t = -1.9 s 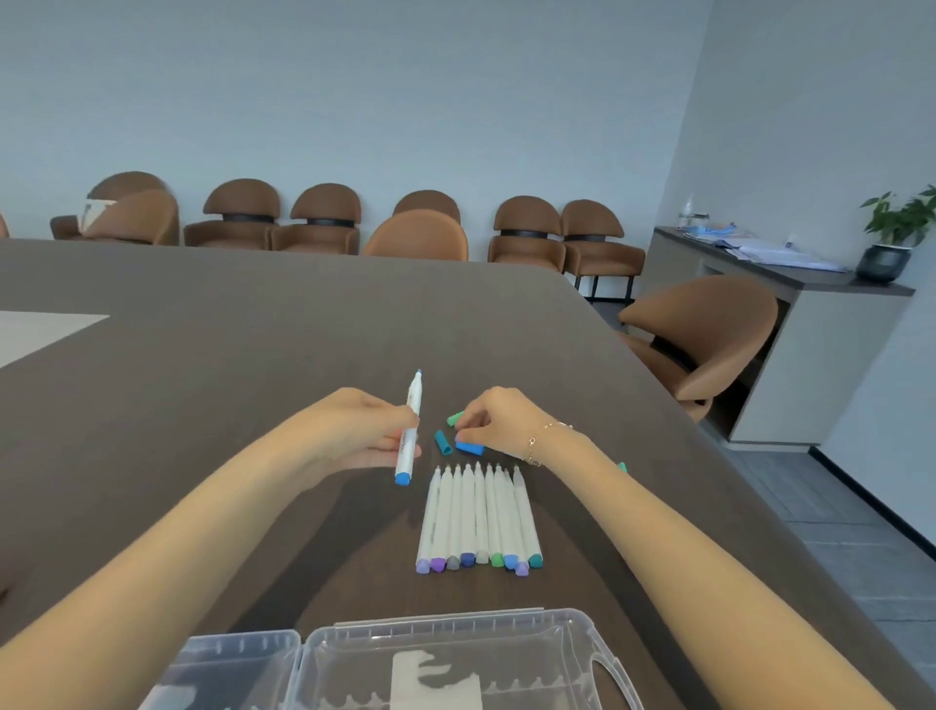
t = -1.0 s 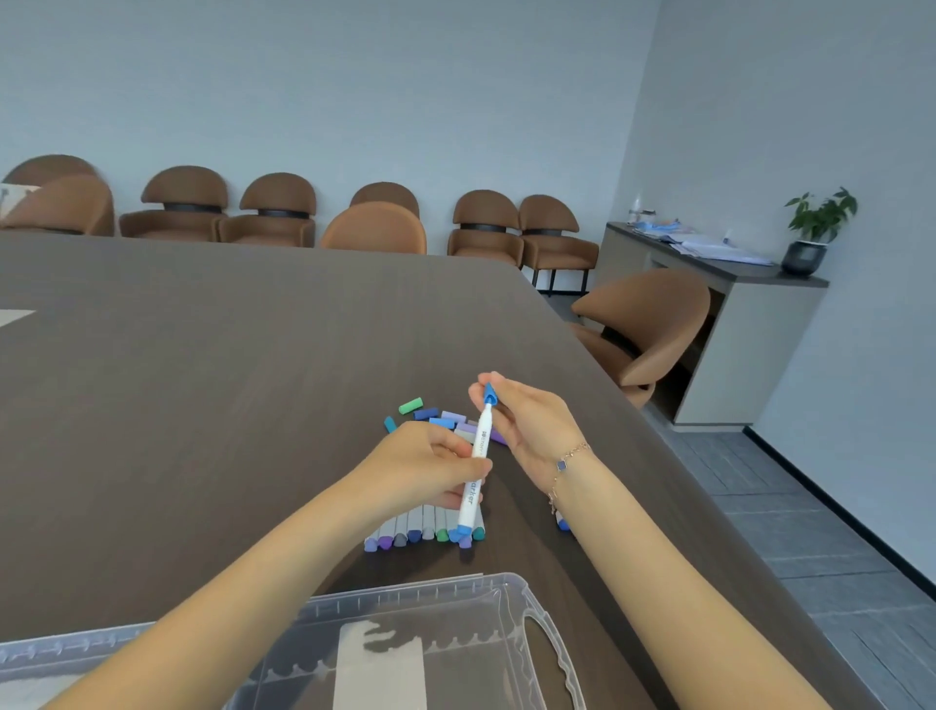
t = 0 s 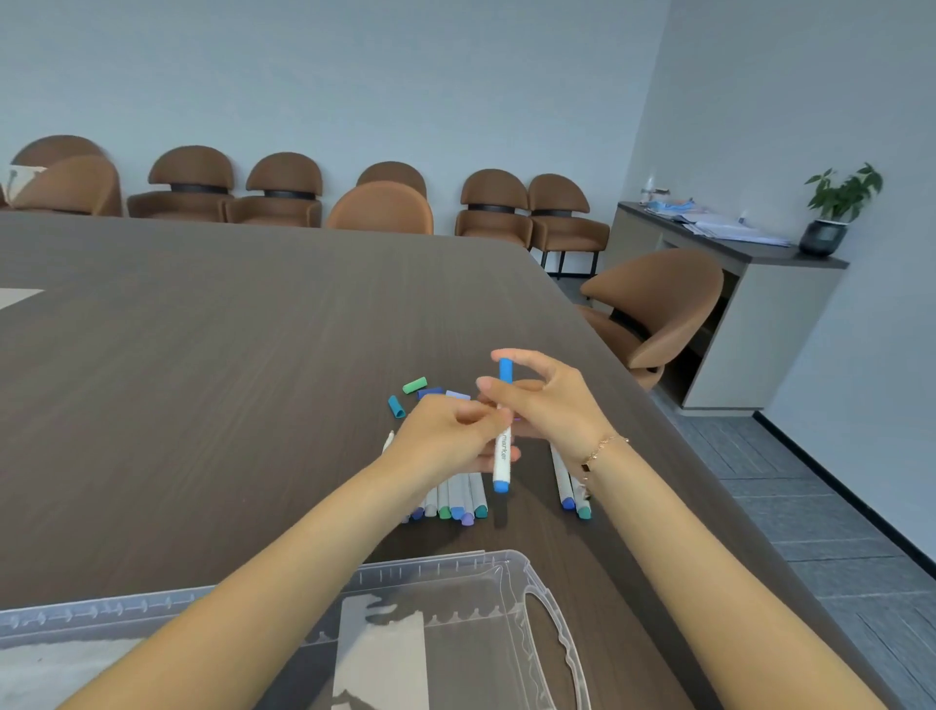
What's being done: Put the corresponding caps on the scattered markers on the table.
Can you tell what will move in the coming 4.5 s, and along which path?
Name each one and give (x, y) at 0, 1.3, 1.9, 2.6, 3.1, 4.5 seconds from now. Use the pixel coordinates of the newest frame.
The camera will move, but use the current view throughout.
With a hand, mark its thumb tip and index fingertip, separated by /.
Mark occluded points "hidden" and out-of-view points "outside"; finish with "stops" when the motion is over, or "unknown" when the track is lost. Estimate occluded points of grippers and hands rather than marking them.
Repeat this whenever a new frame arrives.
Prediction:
white marker with blue end: (503, 442) (537, 485) stops
white marker with light blue end: hidden (382, 423) (455, 448) (463, 460) (508, 445) (553, 476)
white marker with teal end: (478, 495) (478, 495) (478, 495) (478, 495) (478, 495) (344, 405)
blue marker cap: (506, 370) hidden hidden (526, 438) stops
light blue marker cap: hidden (446, 397) (488, 377) (484, 400) (518, 379) (541, 428)
left hand: (508, 406)/(515, 422) (404, 413)/(386, 435) (474, 433)/(468, 442) (481, 436)/(485, 446) (501, 408)/(510, 435) (368, 404)/(368, 419)
right hand: (480, 380)/(487, 352) (434, 398)/(433, 391) (489, 372)/(478, 377) (476, 383)/(459, 379) (494, 394)/(490, 373) (394, 404)/(394, 403)

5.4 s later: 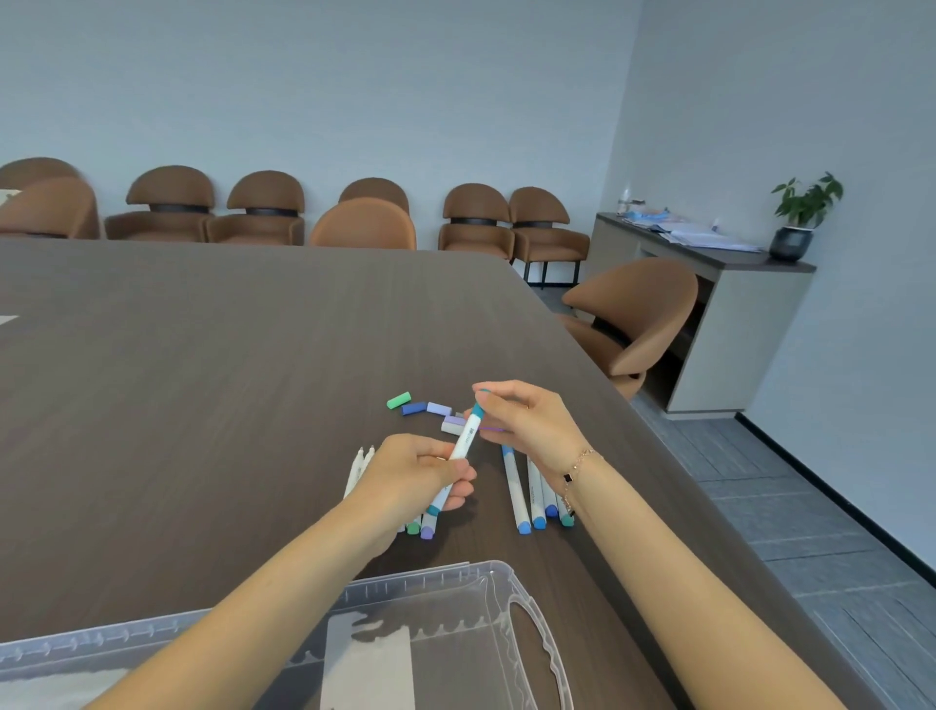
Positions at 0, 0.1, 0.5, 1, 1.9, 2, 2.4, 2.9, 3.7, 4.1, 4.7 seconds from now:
white marker with teal end: (455, 464) (454, 468) (493, 477) (489, 501) stops
white marker with lavender end: (429, 526) (429, 526) (429, 526) (448, 463) (431, 461) (439, 462) (456, 471) (441, 461) (476, 498) stops
white marker with green end: (414, 527) (414, 527) (414, 527) (414, 527) (414, 527) (414, 527) (414, 527) (414, 527) (414, 527) (407, 462) (377, 434)
teal marker cap: (478, 410) (479, 416) (493, 420) (493, 451) stops
lavender marker cap: (455, 420) (455, 420) (455, 420) (455, 420) (471, 404) (473, 396) (473, 396) (449, 396) (474, 442) (472, 454) (472, 454)
green marker cap: (399, 400) (399, 400) (399, 400) (399, 400) (399, 400) (399, 400) (399, 400) (399, 400) (399, 400) (399, 400) (421, 377)
left hand: (466, 461)/(466, 458) (464, 466)/(465, 462) (450, 440)/(446, 474) (456, 474)/(442, 471) (455, 455)/(453, 470) (462, 463)/(462, 474) (474, 471)/(476, 472) (462, 459)/(465, 459) (435, 477)/(409, 480) (433, 481)/(415, 465) (401, 439)/(399, 456)
right hand: (478, 393)/(468, 386) (478, 397)/(468, 390) (491, 401)/(480, 394) (494, 418)/(489, 407) (474, 401)/(462, 385) (479, 395)/(466, 383) (476, 385)/(464, 378) (460, 385)/(441, 381) (457, 448)/(467, 434) (438, 389)/(426, 381) (422, 363)/(417, 356)

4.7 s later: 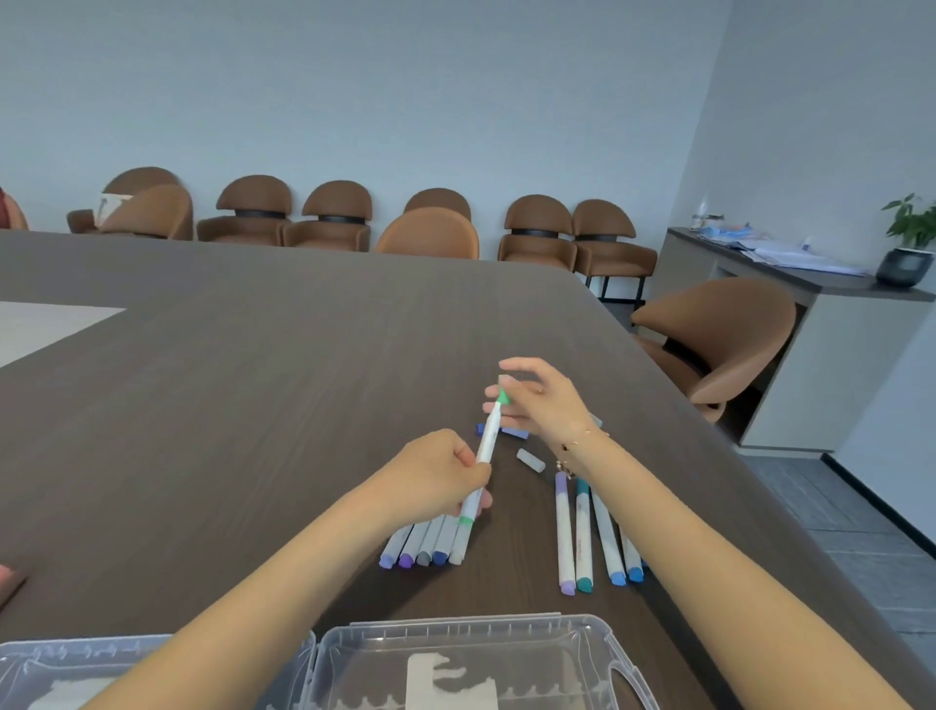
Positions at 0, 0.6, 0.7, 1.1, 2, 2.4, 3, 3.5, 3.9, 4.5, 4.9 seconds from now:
white marker with green end: (483, 466) (536, 507) (533, 506) (535, 511) (549, 560) stops
white marker with pale gray end: (461, 542) hidden hidden hidden hidden (484, 487) (520, 492) (509, 478) (502, 470) (522, 542) (522, 542)
white marker with dark blue end: (445, 542) (445, 542) (445, 542) (445, 542) (445, 542) (445, 542) (445, 542) (445, 542) (445, 542) (463, 511) (445, 465)
green marker cap: (503, 397) (546, 432) (542, 434) (538, 432) (546, 498) stops
pale gray marker cap: (531, 460) (531, 460) (531, 460) (531, 460) (531, 460) (535, 444) (540, 421) (518, 414) (525, 419) (535, 482) (535, 482)
dark blue marker cap: (481, 429) (481, 429) (481, 429) (481, 429) (481, 429) (481, 429) (481, 429) (481, 429) (481, 429) (481, 429) (477, 410)
left hand: (485, 464)/(483, 482) (541, 491)/(537, 489) (537, 491)/(535, 488) (540, 505)/(541, 501) (486, 506)/(480, 501) (493, 478)/(478, 501) (533, 489)/(533, 490) (515, 469)/(521, 475) (513, 443)/(512, 472) (471, 506)/(453, 506) (446, 459)/(429, 500)
right hand: (504, 381)/(498, 373) (545, 414)/(533, 409) (540, 416)/(530, 411) (514, 444)/(519, 420) (589, 432)/(588, 421) (522, 446)/(525, 449) (542, 404)/(530, 395) (490, 442)/(500, 403) (501, 429)/(512, 405) (506, 423)/(496, 403) (481, 412)/(476, 413)

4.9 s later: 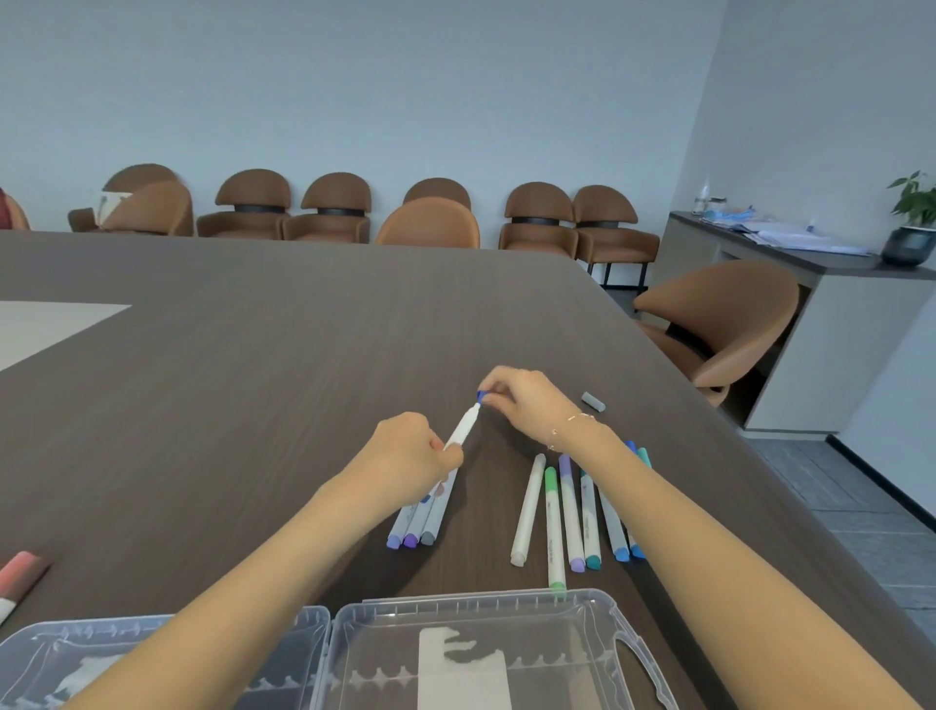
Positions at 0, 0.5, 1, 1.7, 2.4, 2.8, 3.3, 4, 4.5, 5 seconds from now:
white marker with dark blue end: (450, 448) (498, 429) (496, 449) (508, 457) (502, 509) (500, 517) stops
white marker with gray end: (437, 511) (437, 511) (437, 511) (437, 511) (437, 511) (458, 483) (450, 465) (444, 504) (470, 510) (465, 506)
dark blue marker cap: (481, 395) (551, 391) (548, 401) (515, 390) (511, 448) (510, 458) stops
gray marker cap: (592, 401) (592, 401) (592, 401) (592, 401) (592, 401) (592, 401) (584, 379) (490, 426) (479, 419) (474, 429)
left hand: (452, 443)/(436, 483) (501, 417)/(506, 426) (498, 436)/(502, 445) (516, 441)/(527, 451) (454, 460)/(440, 464) (462, 473)/(449, 469) (473, 447)/(465, 472) (474, 470)/(460, 483) (491, 471)/(497, 480) (484, 472)/(490, 490)
right hand: (485, 398)/(480, 398) (557, 388)/(538, 384) (551, 392)/(536, 390) (491, 404)/(503, 374) (473, 457)/(504, 430) (604, 392)/(609, 381) (581, 380)/(584, 378) (490, 413)/(470, 428) (467, 417)/(472, 402) (457, 440)/(470, 415)

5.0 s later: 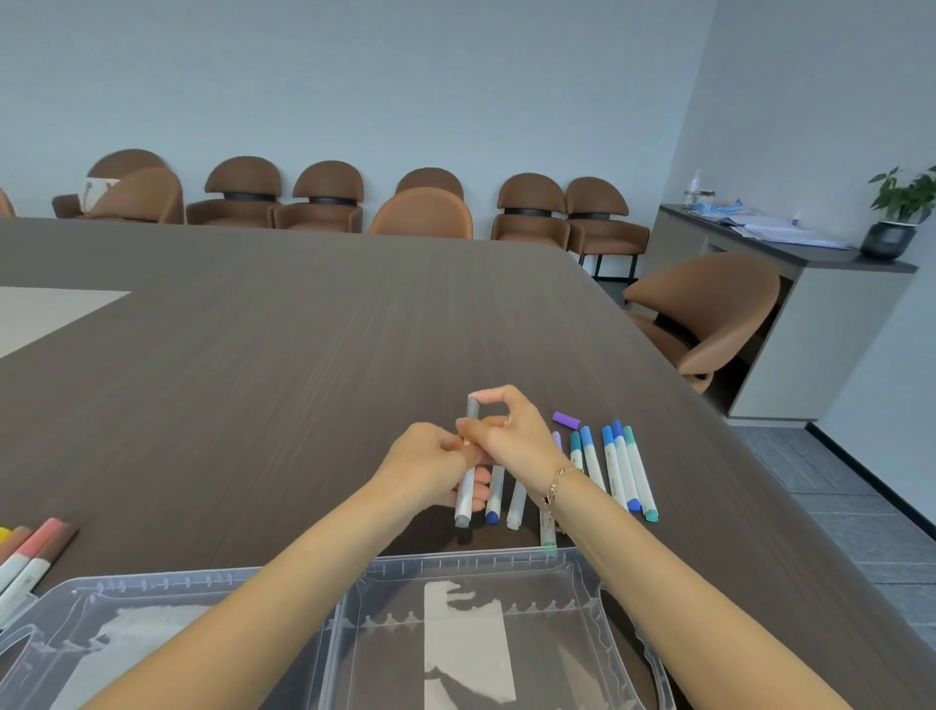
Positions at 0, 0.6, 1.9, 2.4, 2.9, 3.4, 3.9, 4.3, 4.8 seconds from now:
white marker with gray end: (467, 471) (486, 482) stops
white marker with purple end: hidden (430, 473) (465, 448) (475, 434) (462, 445) (469, 447) (462, 485) stops
white marker with periwinkle end: (402, 486) (402, 486) (402, 486) (402, 486) (402, 486) (413, 470) (405, 443) (430, 418) (453, 449)
gray marker cap: (472, 407) (496, 431) stops
purple marker cap: (566, 420) hidden (508, 384) (498, 371) (487, 387) (490, 391) (473, 431) stops
periwinkle marker cap: (510, 395) (510, 395) (510, 395) (510, 395) (510, 395) (510, 395) (508, 396) (509, 371) (510, 389)
left hand: (482, 446)/(488, 462) (444, 454)/(418, 475) (480, 441)/(485, 446) (485, 425)/(497, 437) (469, 425)/(480, 440) (423, 468)/(408, 490) (417, 446)/(402, 468) (443, 425)/(437, 423) (468, 443)/(462, 440)
right hand: (457, 417)/(469, 394) (492, 404)/(500, 393) (510, 371)/(500, 368) (477, 376)/(484, 367) (462, 401)/(471, 380) (466, 402)/(475, 385) (515, 389)/(521, 377) (510, 375)/(499, 366) (514, 389)/(504, 386)

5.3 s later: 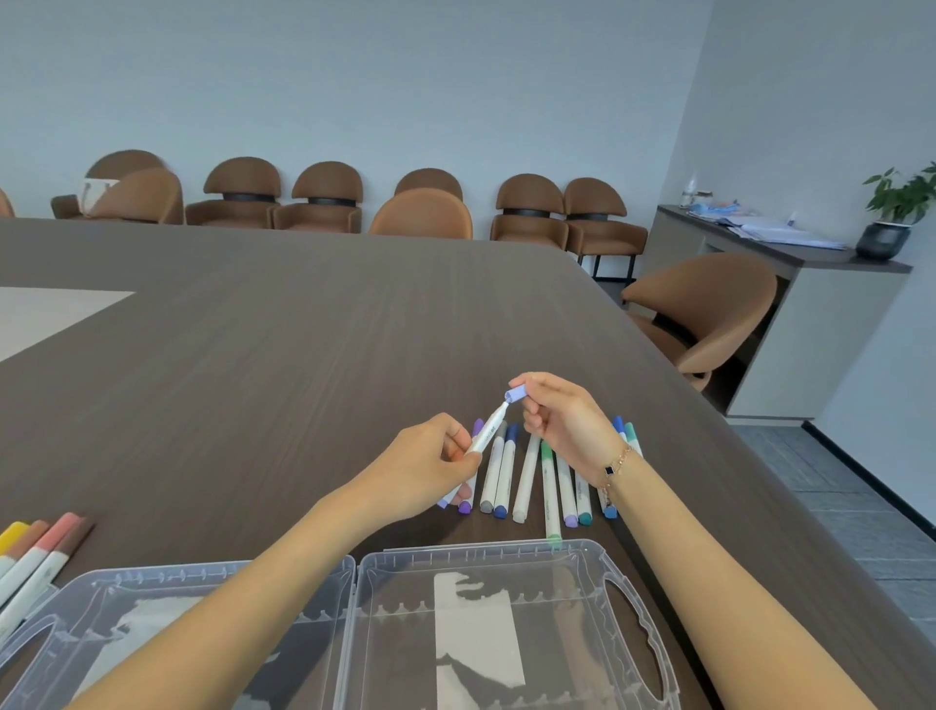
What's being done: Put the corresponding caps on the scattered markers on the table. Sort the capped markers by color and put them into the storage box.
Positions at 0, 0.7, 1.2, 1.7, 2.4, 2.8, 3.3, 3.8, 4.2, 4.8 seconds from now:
white marker with periwinkle end: (474, 452) (488, 451) (475, 458) (427, 452) (443, 467) stops
periwinkle marker cap: (515, 394) (499, 392) (486, 397) (444, 409) (454, 425) stops
left hand: (481, 451)/(476, 448) (493, 447)/(504, 455) (481, 452)/(490, 453) (433, 440)/(428, 466) (291, 440)/(295, 452) outside outside outside outside outside
right hand: (527, 385)/(504, 384) (502, 376)/(492, 368) (489, 379)/(481, 378) (504, 392)/(496, 373) (495, 387)/(477, 379) (293, 449)/(267, 454) (50, 568)/(31, 584) outside/(1, 567) outside outside

